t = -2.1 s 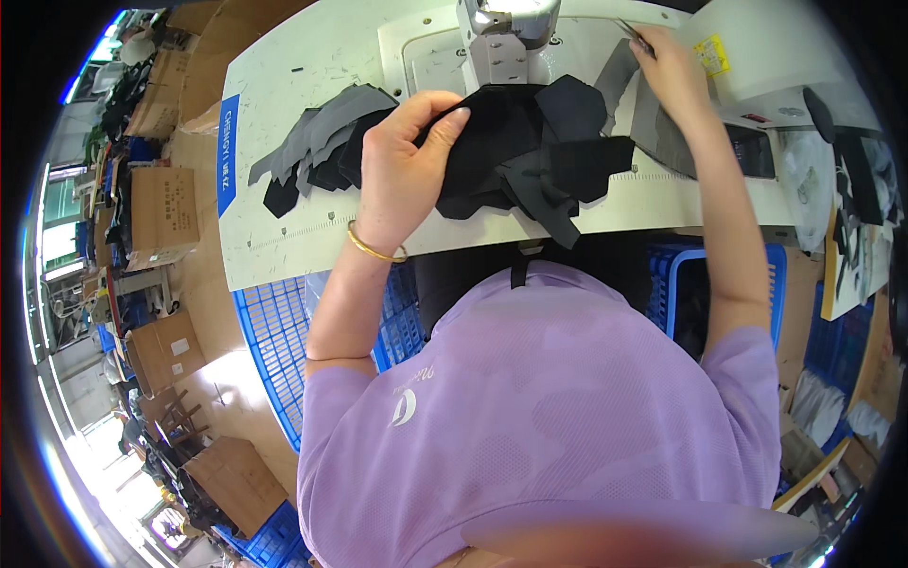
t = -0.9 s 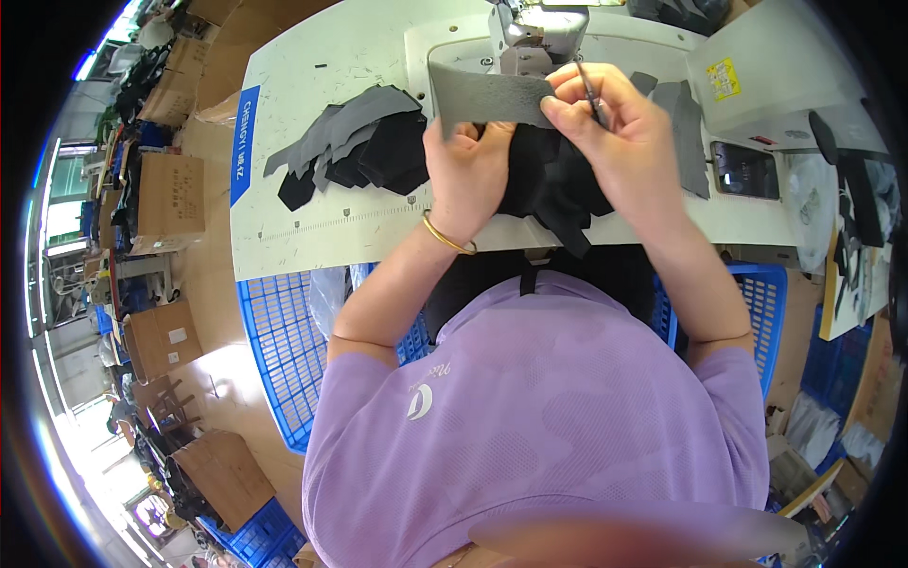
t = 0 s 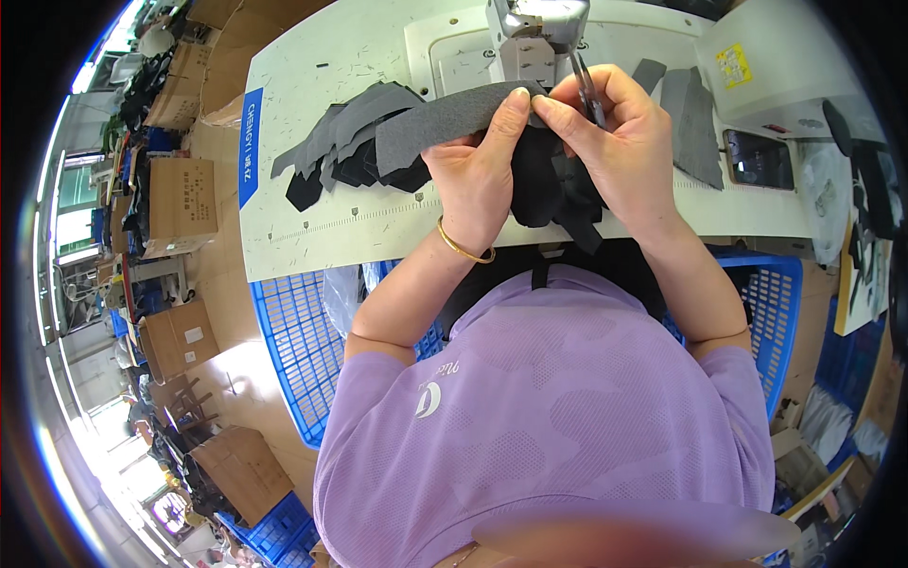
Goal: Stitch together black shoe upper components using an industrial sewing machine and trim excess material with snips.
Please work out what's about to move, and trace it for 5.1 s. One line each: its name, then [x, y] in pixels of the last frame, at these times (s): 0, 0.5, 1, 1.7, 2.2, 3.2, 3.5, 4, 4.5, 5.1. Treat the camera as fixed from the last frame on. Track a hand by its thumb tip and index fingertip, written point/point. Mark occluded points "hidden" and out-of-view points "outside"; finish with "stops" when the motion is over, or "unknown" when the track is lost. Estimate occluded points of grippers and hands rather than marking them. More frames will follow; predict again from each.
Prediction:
metal thread snips: [586, 88] [597, 119] [578, 64] [577, 22] [560, 28] [560, 36] [552, 46] [542, 68] [522, 90] [460, 107]
black shoe upper panel: [533, 176] [531, 171] [507, 119] [491, 72] [471, 75] [465, 45] [464, 43] [462, 45] [464, 46] [422, 159]
curved gray fabric strip: [451, 116] [456, 110] [433, 50] outside outside outside outside outside outside [350, 112]
left hand: [520, 100]/[521, 98] [509, 91]/[517, 103] [495, 30]/[508, 47] [505, 7]/[504, 7] [492, 14]/[495, 16] outside/[483, 1] outside outside outside/[465, 1] [405, 108]/[406, 113]
right hand: [541, 104]/[558, 109] [559, 117]/[556, 123] [544, 68]/[537, 85] [545, 30]/[535, 68] [528, 31]/[520, 65] [527, 49]/[511, 61] [520, 59]/[505, 71] [515, 82]/[501, 93] [520, 101]/[509, 122] [456, 122]/[487, 118]

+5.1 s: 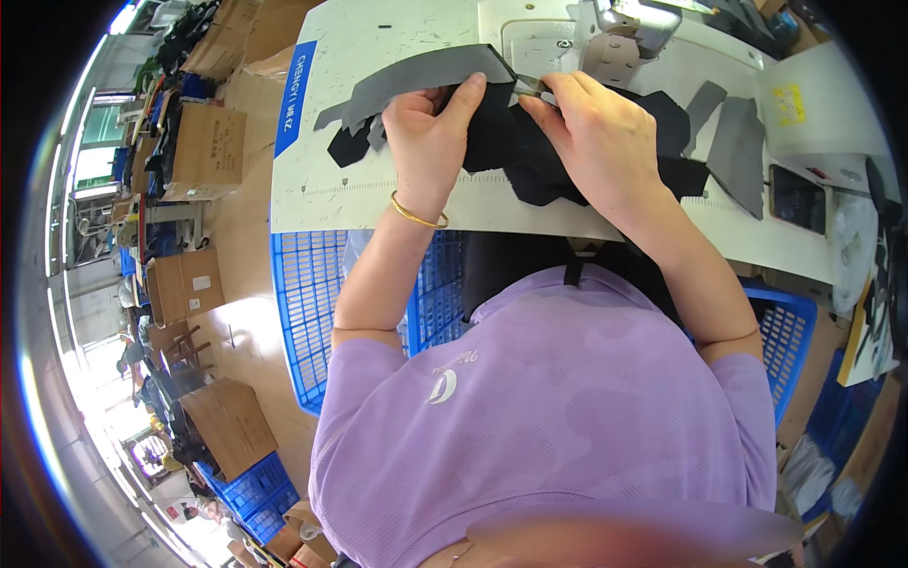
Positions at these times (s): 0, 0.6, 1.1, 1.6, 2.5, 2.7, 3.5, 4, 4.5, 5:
metal thread snips: [536, 88] [612, 153] [608, 145] [661, 144] [754, 89] [681, 113] [672, 134] [674, 132] [667, 134] [671, 140]
black shoe upper panel: [490, 131] [476, 109] stops
black shoe upper panel: hidden [532, 138] [516, 77] [592, 128] [593, 157] [610, 161] [605, 169] stops
curved gray fabric strip: hidden hidden hidden [713, 109] [598, 83] [541, 111] [526, 121] [519, 106] stops
left hand: [481, 77]/[478, 83] [505, 115]/[486, 97] [484, 70]/[467, 70] [578, 127]/[573, 111] [590, 104]/[587, 106] [599, 107]/[601, 96] [593, 95]/[596, 98] [588, 93]/[584, 88] stops
right hand: [530, 102]/[560, 104] [604, 160]/[618, 151] [612, 151]/[609, 130] [630, 112]/[627, 100] [702, 86]/[685, 77] [627, 99]/[630, 103] [629, 118]/[630, 124] [623, 124]/[631, 126] [628, 122]/[616, 125] [629, 127]/[621, 130]

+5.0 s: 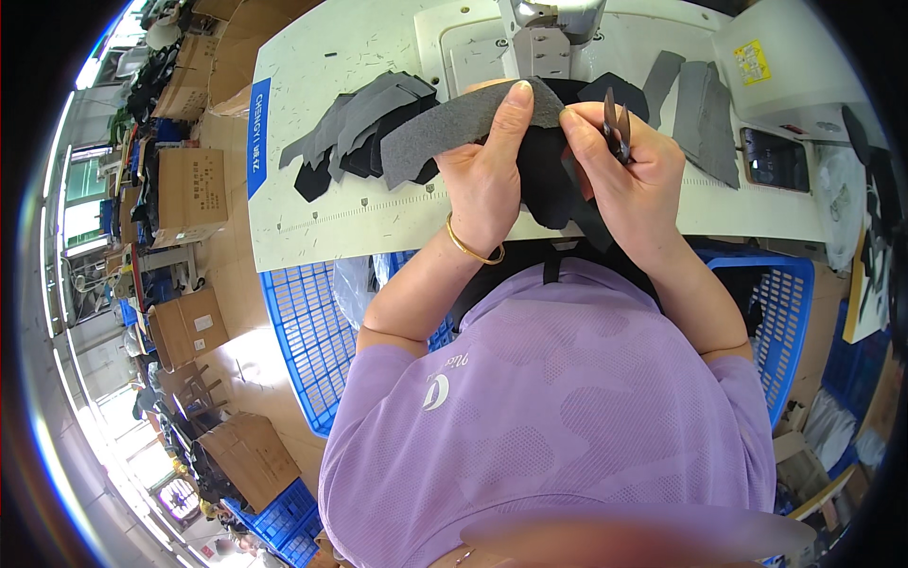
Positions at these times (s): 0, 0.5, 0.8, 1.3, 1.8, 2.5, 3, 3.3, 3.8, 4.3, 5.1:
metal thread snips: [617, 128] [624, 124] [621, 122] [618, 113] [598, 41] [594, 24] [587, 24] [586, 22] [572, 40] [575, 41] [589, 46]
black shoe upper panel: [546, 176] [549, 172] [547, 170] [540, 156] [506, 93] [491, 59] [479, 59] [475, 52] [475, 37] stops
curved gray fabric strip: [460, 119] [464, 113] [463, 109] [454, 94] [435, 13] outside outside outside outside outside outside
left hand: [520, 94]/[519, 86] [523, 86]/[529, 88] [524, 84]/[526, 85] [518, 69]/[519, 69] [513, 3]/[512, 26] outside/[510, 2] [507, 1]/outside outside outside outside outside
right hand: [568, 122]/[563, 127] [574, 119]/[573, 124] [569, 118]/[568, 123] [577, 101]/[568, 121] [556, 43]/[546, 67] [553, 29]/[544, 60] [546, 28]/[538, 59] [546, 19]/[526, 47] [537, 41]/[513, 64] [539, 44]/[517, 64] [565, 47]/[533, 67]

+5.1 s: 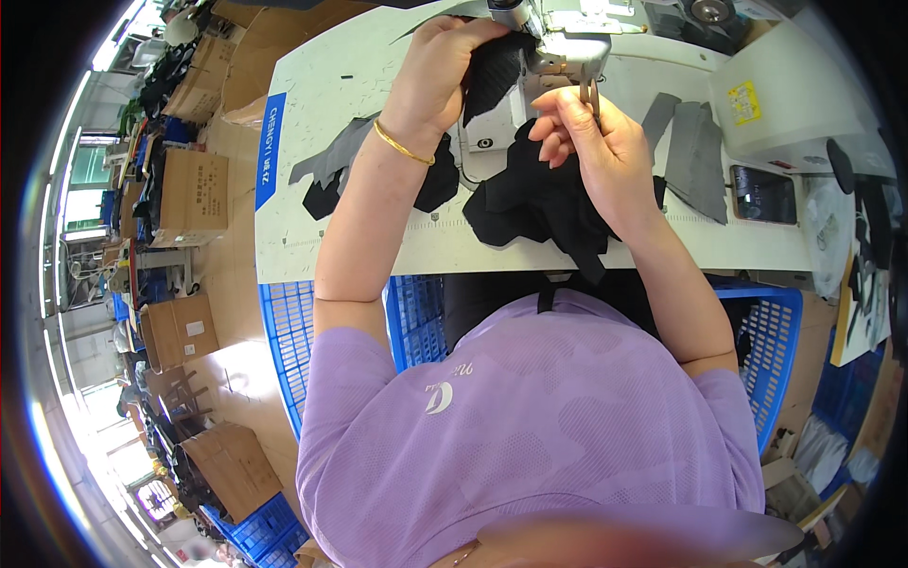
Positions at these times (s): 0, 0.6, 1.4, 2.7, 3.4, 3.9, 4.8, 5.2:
metal thread snips: [590, 92] [530, 136] [605, 180] [678, 85] [683, 109] [598, 132] [612, 159] [609, 158]
black shoe upper panel: [494, 74] [485, 178] [448, 174] stops
curved gray fabric strip: [457, 10] [419, 118] [390, 136] stops
black shoe upper panel: hidden hidden [520, 186] [497, 176] [522, 210] [548, 202] stops
curved gray fabric strip: hidden [651, 123] [651, 123] [654, 123] [517, 151] [487, 136] [481, 147] [482, 144]
left hand: [494, 21]/[510, 23] [480, 119]/[479, 133] [532, 183]/[504, 156] [508, 116]/[512, 109] [530, 142]/[528, 130] [537, 160]/[547, 148] [542, 129]/[543, 130] [540, 131]/[545, 132]
right hand: [569, 93]/[539, 109] [525, 150]/[555, 148] [585, 169]/[589, 164] [674, 96]/[682, 82] [638, 127]/[630, 134] [568, 144]/[582, 150] [590, 161]/[578, 163] [580, 164]/[574, 168]

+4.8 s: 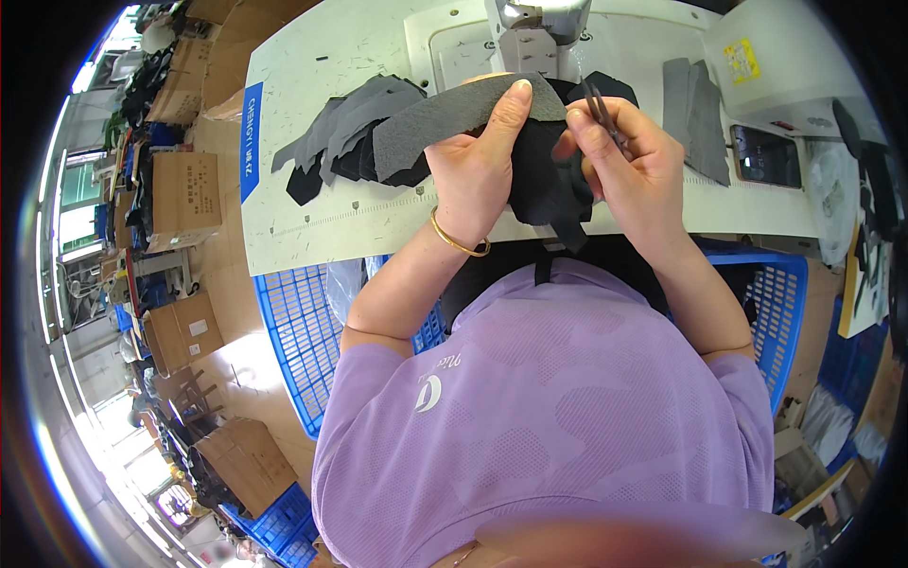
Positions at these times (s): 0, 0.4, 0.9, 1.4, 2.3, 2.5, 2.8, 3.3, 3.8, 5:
metal thread snips: [603, 116] [599, 116] [592, 119] [581, 53] [554, 12] [554, 10] [572, 15] [572, 16] [568, 17] [571, 28]
black shoe upper panel: [536, 173] [534, 174] [535, 172] [508, 114] [476, 62] [471, 58] [464, 69] [466, 70] [459, 52] [460, 35]
curved gray fabric strip: [457, 112] [458, 109] [460, 107] [435, 36] outside outside outside outside outside outside
left hand: [522, 88]/[524, 90] [521, 91]/[526, 92] [526, 86]/[529, 92] [509, 34]/[513, 56] outside outside [498, 12]/[502, 18] [499, 11]/[506, 8] outside outside
right hand: [578, 119]/[566, 123] [568, 123]/[562, 129] [567, 124]/[561, 137] [551, 60]/[541, 87] [531, 23]/[520, 55] [528, 23]/[519, 51] [545, 25]/[522, 55] [541, 21]/[525, 52] [537, 22]/[515, 47] [545, 39]/[520, 58]

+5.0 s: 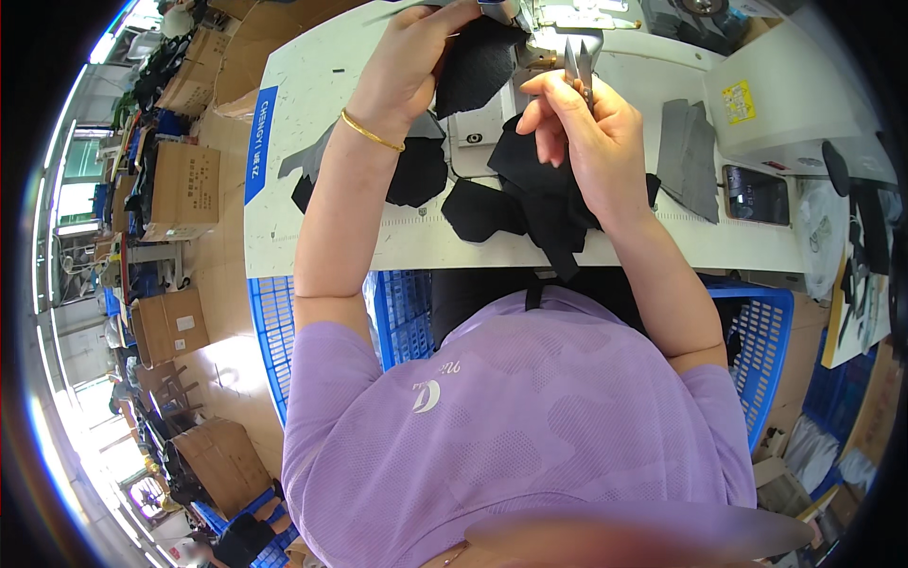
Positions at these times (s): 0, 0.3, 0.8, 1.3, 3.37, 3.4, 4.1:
metal thread snips: [579, 71] [557, 86] [492, 129] [474, 130] [670, 93] [670, 91] [597, 134]
black shoe upper panel: [475, 68] [467, 68] [440, 173] [431, 180] [392, 171] stops
curved gray fabric strip: [433, 4] [405, 9] [384, 114] [380, 122] stops
black shoe upper panel: [481, 212] [481, 212] [481, 212] [481, 212] [487, 179] [491, 177] [528, 192]
curved gray fabric strip: hidden hidden [672, 157] [672, 157] [682, 154] [681, 152] [466, 155]
left hand: [480, 12]/[496, 5] [467, 23]/[481, 17] [431, 112]/[430, 122] [430, 125]/[434, 129] [495, 118]/[503, 128] [498, 118]/[503, 126] [516, 139]/[525, 123]
right hand: [554, 81]/[528, 96] [541, 100]/[523, 121] [491, 148]/[522, 140] [466, 144]/[498, 142] [673, 102]/[672, 87] [672, 100]/[669, 84] [543, 138]/[559, 152]

